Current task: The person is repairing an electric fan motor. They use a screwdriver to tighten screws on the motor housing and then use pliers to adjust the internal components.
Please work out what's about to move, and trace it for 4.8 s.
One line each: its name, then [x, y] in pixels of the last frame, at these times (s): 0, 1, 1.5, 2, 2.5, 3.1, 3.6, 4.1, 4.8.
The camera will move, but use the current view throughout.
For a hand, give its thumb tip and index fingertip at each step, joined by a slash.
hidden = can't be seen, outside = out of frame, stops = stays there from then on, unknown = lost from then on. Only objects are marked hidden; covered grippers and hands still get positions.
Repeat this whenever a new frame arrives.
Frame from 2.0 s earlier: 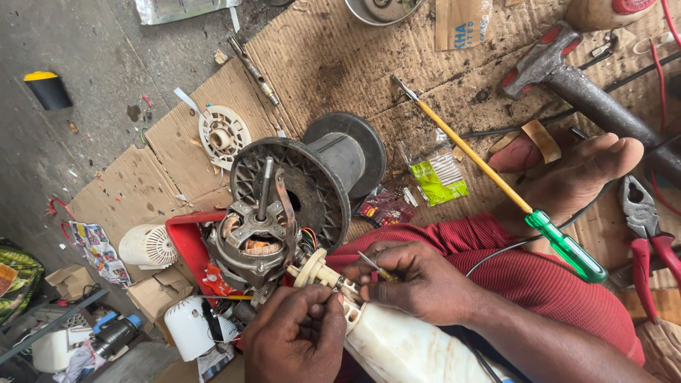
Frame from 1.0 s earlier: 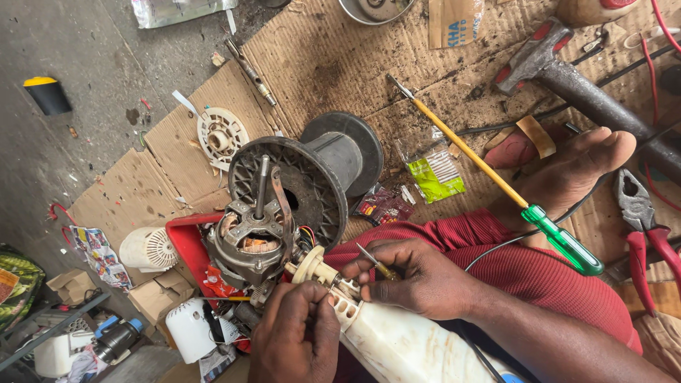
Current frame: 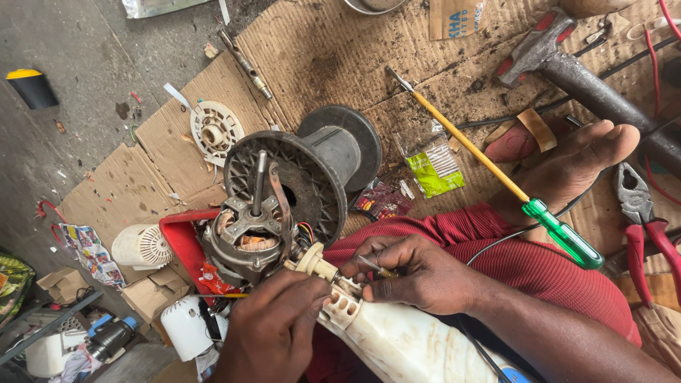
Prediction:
small yellow-handled screwdriver: [385, 273] [385, 271] [383, 257] [373, 259] [374, 258] [370, 259] [370, 245] [399, 238] [434, 237]
left hand: [319, 299]/[321, 286] [323, 294]/[325, 276] [321, 288]/[326, 272] [320, 292]/[325, 275] [322, 291]/[322, 275] [318, 291]/[322, 275] [315, 292]/[316, 277] [206, 314]/[189, 294] [205, 331]/[172, 301]
right hand: [365, 300]/[347, 280] [366, 301]/[347, 276] [362, 273]/[348, 265] [346, 265]/[339, 270] [349, 269]/[339, 270] [343, 266]/[336, 268] [349, 259]/[339, 253] [372, 223]/[366, 218] [412, 211]/[408, 213]

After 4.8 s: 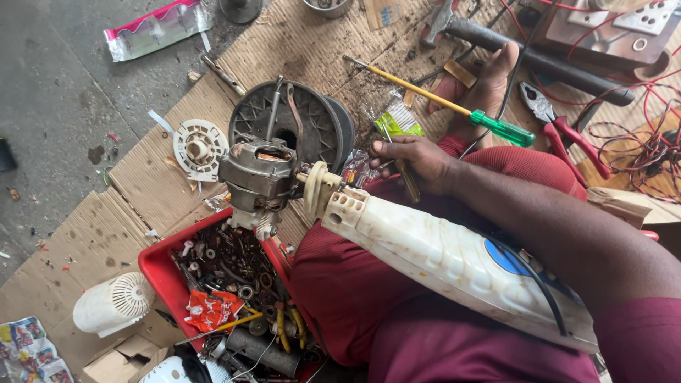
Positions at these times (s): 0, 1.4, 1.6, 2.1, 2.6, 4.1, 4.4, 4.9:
white fan body with exposed motor: [372, 221] [381, 222] [390, 211] [388, 186] [387, 191] [381, 177] [384, 171] [386, 155]
small yellow-handled screwdriver: [400, 164] hidden hidden hidden hidden [400, 179] [400, 173] [405, 169]
left hand: [215, 289]/[176, 262] [299, 164]/[225, 120] [292, 179]/[227, 118] [286, 199]/[209, 157] [302, 239]/[211, 196] [297, 220]/[238, 171] [304, 229]/[245, 171] [304, 226]/[257, 167]
right hand: [378, 145]/[375, 155] [428, 267]/[385, 200] [425, 260]/[402, 180] [433, 229]/[403, 148] [443, 222]/[391, 154] [384, 199]/[375, 153] [389, 193]/[380, 148] [386, 178]/[382, 142]

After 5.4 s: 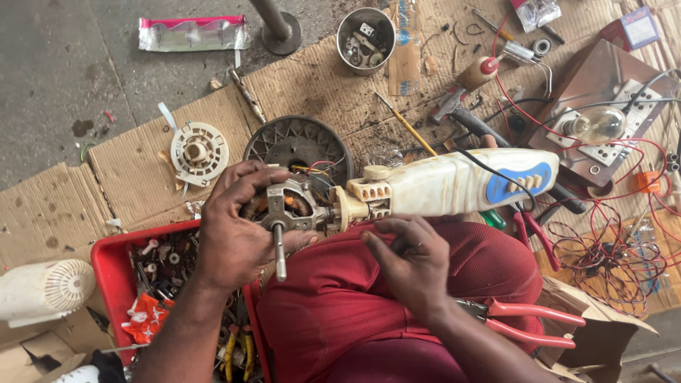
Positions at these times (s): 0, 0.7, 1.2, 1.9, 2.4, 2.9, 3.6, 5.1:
small yellow-handled screwdriver: hidden hidden hidden [422, 202] [417, 209] hidden hidden [388, 225]
left hand: [314, 241]/[287, 177] [312, 239]/[284, 175] [308, 233]/[286, 168] [305, 226]/[284, 162] [310, 225]/[288, 161] [310, 221]/[290, 158] [307, 227]/[287, 160] [365, 191]/[345, 172]
right hand: [366, 236]/[377, 229] [366, 221]/[372, 218] [363, 224]/[372, 206] [403, 227]/[400, 175] [394, 213]/[407, 173] [387, 216]/[415, 178] [361, 216]/[366, 213] [360, 212]/[363, 207]

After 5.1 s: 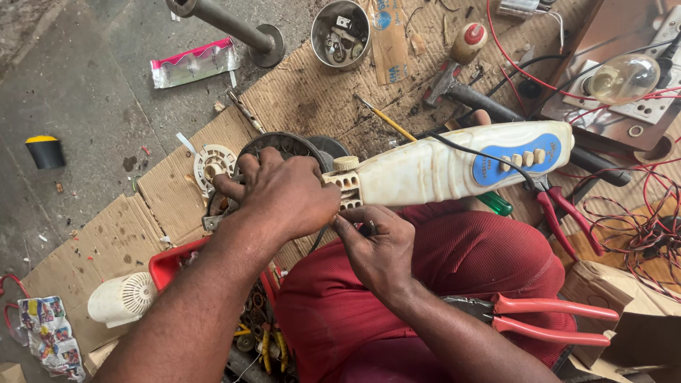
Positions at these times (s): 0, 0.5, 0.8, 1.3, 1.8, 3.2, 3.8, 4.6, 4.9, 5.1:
small yellow-handled screwdriver: [369, 229] [361, 250] [353, 254] [353, 252] [355, 249] [376, 253] [380, 256] [366, 258] [368, 253] [369, 251]
left hand: [331, 201]/[318, 182] [331, 200]/[324, 187] [334, 193]/[322, 184] [327, 184]/[319, 186] [328, 182]/[319, 188] [318, 228]/[329, 215] [330, 224]/[332, 208] [330, 209]/[325, 207] [322, 207]/[332, 194] [320, 211]/[327, 194]
right hand: [338, 220]/[342, 214] [338, 219]/[336, 223] [342, 216]/[338, 221] [338, 216]/[331, 214] [336, 211]/[331, 211] [352, 229]/[343, 228] [358, 229]/[348, 228] [354, 225]/[342, 218] [348, 226]/[336, 217] [349, 224]/[338, 214]

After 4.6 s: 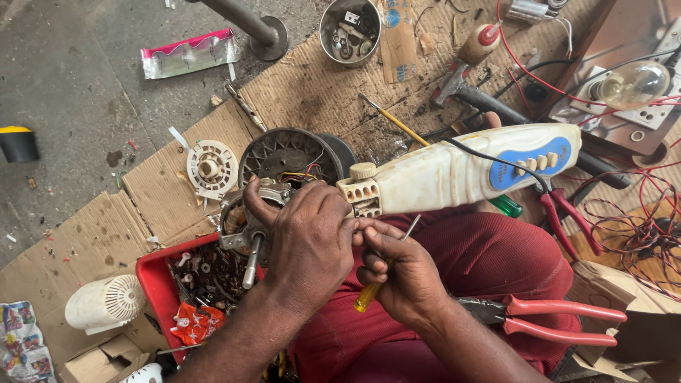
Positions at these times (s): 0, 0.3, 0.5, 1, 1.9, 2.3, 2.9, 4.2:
small yellow-handled screwdriver: [384, 266] [387, 261] [388, 258] [389, 256] [374, 235] [373, 236] [398, 252] [383, 249]
left hand: [353, 218]/[348, 215] [343, 215]/[355, 202] [342, 219]/[349, 202] [342, 216]/[352, 208] [341, 214]/[351, 203] [337, 212]/[351, 202] [346, 206]/[350, 203] [345, 201]/[352, 200]
right hand: [373, 232]/[360, 224] [367, 233]/[354, 222] [368, 231]/[355, 220] [367, 228]/[354, 223] [352, 217]/[356, 213] [350, 221]/[356, 221] [374, 228]/[374, 214] [352, 220]/[354, 212]

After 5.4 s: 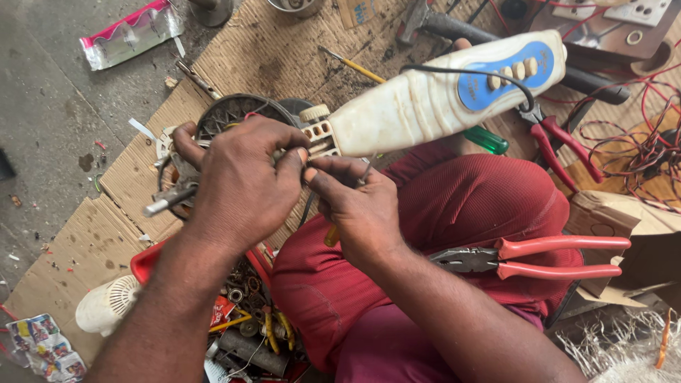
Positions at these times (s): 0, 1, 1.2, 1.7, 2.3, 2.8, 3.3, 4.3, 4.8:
small yellow-handled screwdriver: [349, 203] [353, 191] [351, 193] [351, 195] hidden hidden [340, 189] [333, 188] [331, 183]
right hand: [310, 173]/[312, 164] [309, 174]/[308, 155] [305, 180]/[304, 157] [307, 180]/[310, 165] [311, 177]/[313, 163] [312, 173]/[314, 159] [314, 174]/[317, 163] [306, 171]/[315, 168] [304, 161]/[308, 172]

